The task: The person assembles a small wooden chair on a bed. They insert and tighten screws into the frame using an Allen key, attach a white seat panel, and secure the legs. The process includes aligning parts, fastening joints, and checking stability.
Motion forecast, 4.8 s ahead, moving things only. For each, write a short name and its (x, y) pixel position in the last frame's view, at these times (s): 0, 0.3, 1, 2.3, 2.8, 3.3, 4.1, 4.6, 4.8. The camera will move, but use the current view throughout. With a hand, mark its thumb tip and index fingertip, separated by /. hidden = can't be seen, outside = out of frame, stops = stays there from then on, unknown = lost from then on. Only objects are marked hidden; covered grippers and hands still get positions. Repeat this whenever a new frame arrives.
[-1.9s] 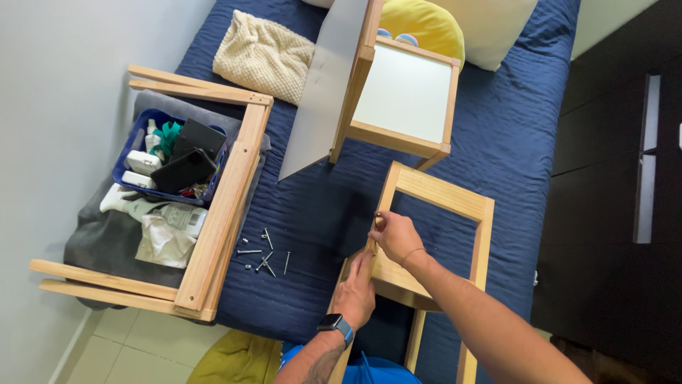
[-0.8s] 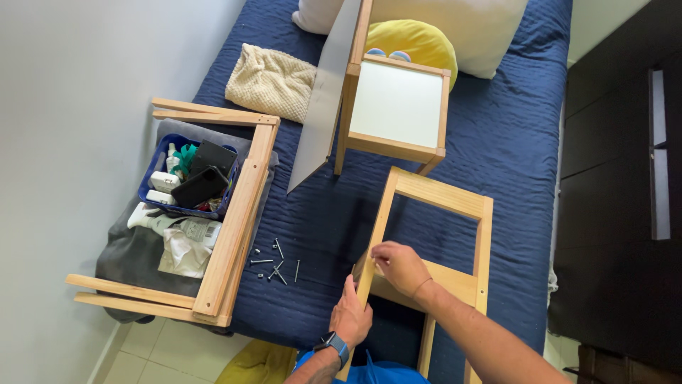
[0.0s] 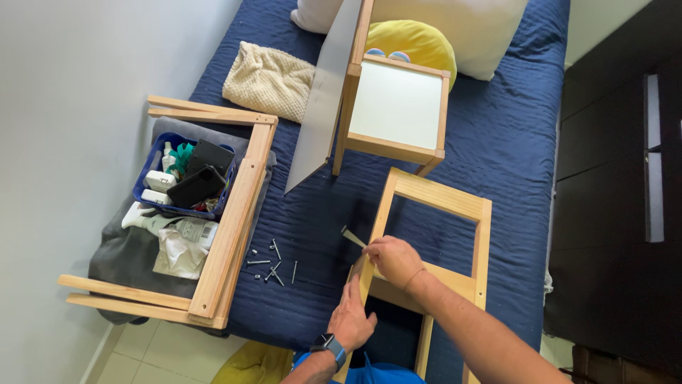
metal Allen key: (354, 238) (359, 244) (372, 257) (369, 258) (373, 259) (361, 230) (369, 255) (392, 229) (359, 228)
left hand: (374, 313)/(352, 270) (373, 275)/(373, 259) (373, 274)/(373, 275) (367, 266)/(364, 268) (371, 285)/(366, 271) (365, 288)/(354, 262) (366, 272)/(364, 268) (362, 268)/(359, 247) (354, 259)/(348, 236)
right hand: (373, 256)/(365, 253) (376, 268)/(372, 265) (374, 258)/(375, 262) (376, 258)/(371, 253) (383, 259)/(376, 254) (369, 256)/(364, 250) stops

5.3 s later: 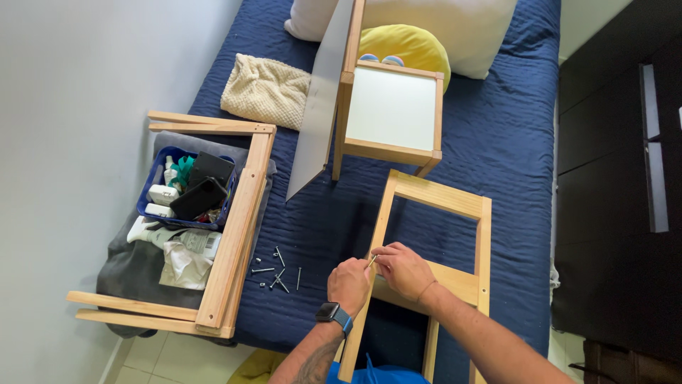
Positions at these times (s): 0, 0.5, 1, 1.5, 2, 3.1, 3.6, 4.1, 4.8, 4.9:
metal Allen key: (371, 262) (375, 255) (374, 229) (372, 245) (369, 261) (369, 272) (369, 263) (369, 254) (366, 256) (364, 266)
left hand: (371, 265)/(369, 265) (371, 272)/(368, 268) (364, 263)/(363, 237) (373, 261)/(369, 257) (367, 261)/(365, 265) (368, 275)/(369, 269) (380, 290)/(365, 282) (365, 285)/(357, 264) (374, 273)/(368, 257) (372, 266)/(362, 254)
right hand: (379, 265)/(376, 261) (383, 251)/(379, 249) (378, 261)/(373, 255) (381, 271)/(379, 267) (374, 279)/(387, 252) (380, 274)/(384, 260) (370, 254)/(369, 254) (372, 249)/(374, 251) (374, 258)/(366, 257) (377, 262)/(368, 261)

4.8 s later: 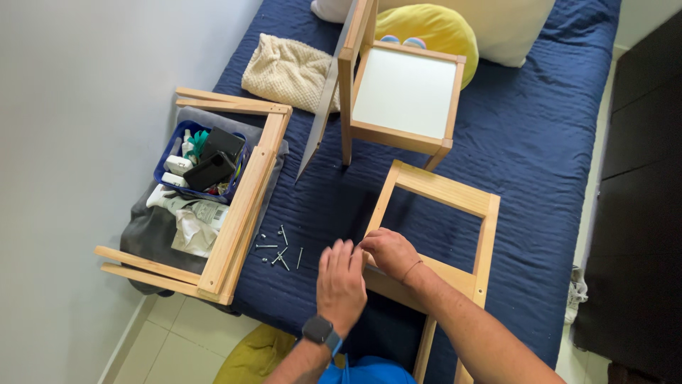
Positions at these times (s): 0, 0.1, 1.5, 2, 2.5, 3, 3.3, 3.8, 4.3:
metal Allen key: (360, 247) (357, 258) (355, 217) (356, 258) (366, 254) (360, 254) (367, 239) (385, 211) (363, 236)
left hand: (360, 265)/(356, 249) (360, 258)/(353, 245) (358, 286)/(361, 255) (356, 292)/(357, 262) (363, 243)/(364, 221) (364, 238)/(364, 228) (369, 242)/(369, 229) (373, 240)/(373, 238) (356, 237)/(356, 231)
right hand: (368, 251)/(361, 249) (371, 255)/(362, 253) (364, 238)/(363, 229) (369, 246)/(364, 243) (372, 240)/(371, 229) (365, 241)/(369, 237) (371, 238)/(371, 236) (374, 227)/(381, 220) (370, 235)/(365, 233)

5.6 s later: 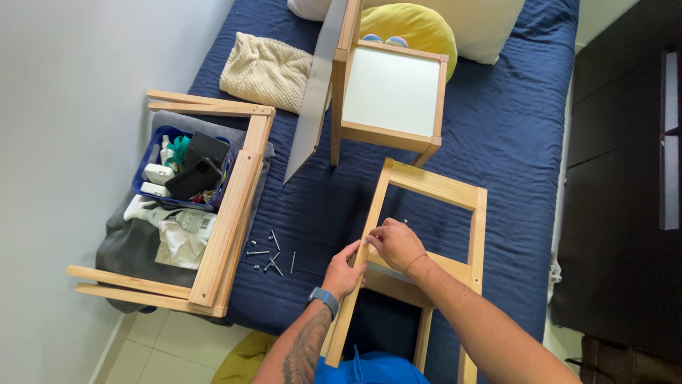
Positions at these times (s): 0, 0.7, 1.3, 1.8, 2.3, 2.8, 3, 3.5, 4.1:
metal Allen key: (403, 223) (343, 253) (370, 258) (381, 225) (376, 227) (340, 248) (351, 261) (368, 245) (343, 249)
left hand: (365, 266)/(362, 242) (364, 279)/(348, 255) (364, 279)/(350, 257) (364, 278)/(352, 258) (363, 279)/(353, 257) (366, 278)/(349, 254) (364, 278)/(348, 257) (364, 279)/(356, 251) (365, 280)/(357, 252)
right hand: (369, 238)/(370, 236) (364, 255)/(357, 249) (375, 256)/(366, 253) (364, 256)/(364, 252) (366, 238)/(381, 218) (357, 248)/(352, 244) (362, 255)/(356, 255) (370, 247)/(372, 237) (360, 258)/(357, 256)

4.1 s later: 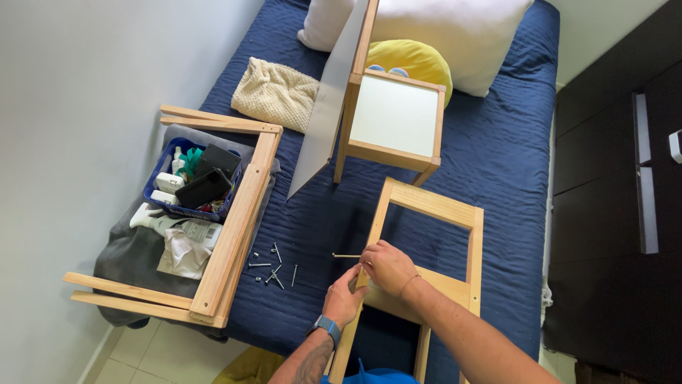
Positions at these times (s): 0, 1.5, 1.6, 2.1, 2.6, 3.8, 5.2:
metal Allen key: (347, 256) (364, 231) (348, 244) (374, 262) (384, 229) (381, 228) (376, 260)
right hand: (364, 266)/(362, 264) (369, 253)/(365, 252) (369, 260)/(366, 260) (379, 263)/(372, 262) (381, 254)/(370, 247) (374, 255)/(369, 253) (381, 263)/(376, 257)

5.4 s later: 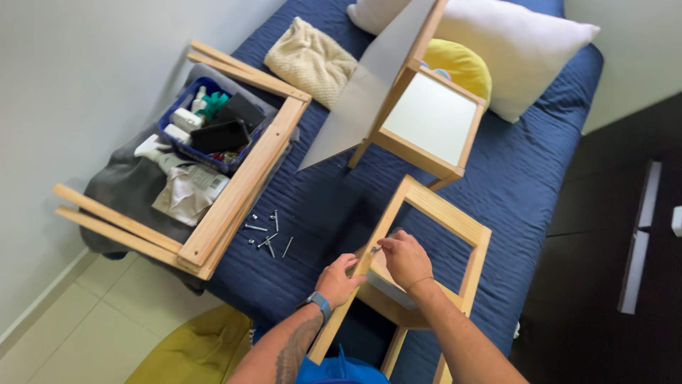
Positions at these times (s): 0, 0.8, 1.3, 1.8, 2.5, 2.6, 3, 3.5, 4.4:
metal Allen key: (377, 247) (360, 239) stops
left hand: (366, 278)/(353, 255) (369, 278)/(357, 254) (368, 276)/(361, 253) (368, 275)/(362, 252) (367, 274)/(363, 252) (367, 275)/(362, 250) (367, 277)/(365, 254) (373, 256)/(364, 242) (373, 254)/(364, 242)
right hand: (384, 247)/(379, 243) (370, 246)/(374, 242) (373, 244)/(375, 242) (372, 243)/(378, 245) (373, 248)/(372, 249) (379, 246)/(376, 239) (377, 243)/(376, 241) (381, 243)/(385, 240) (371, 242)/(375, 244)

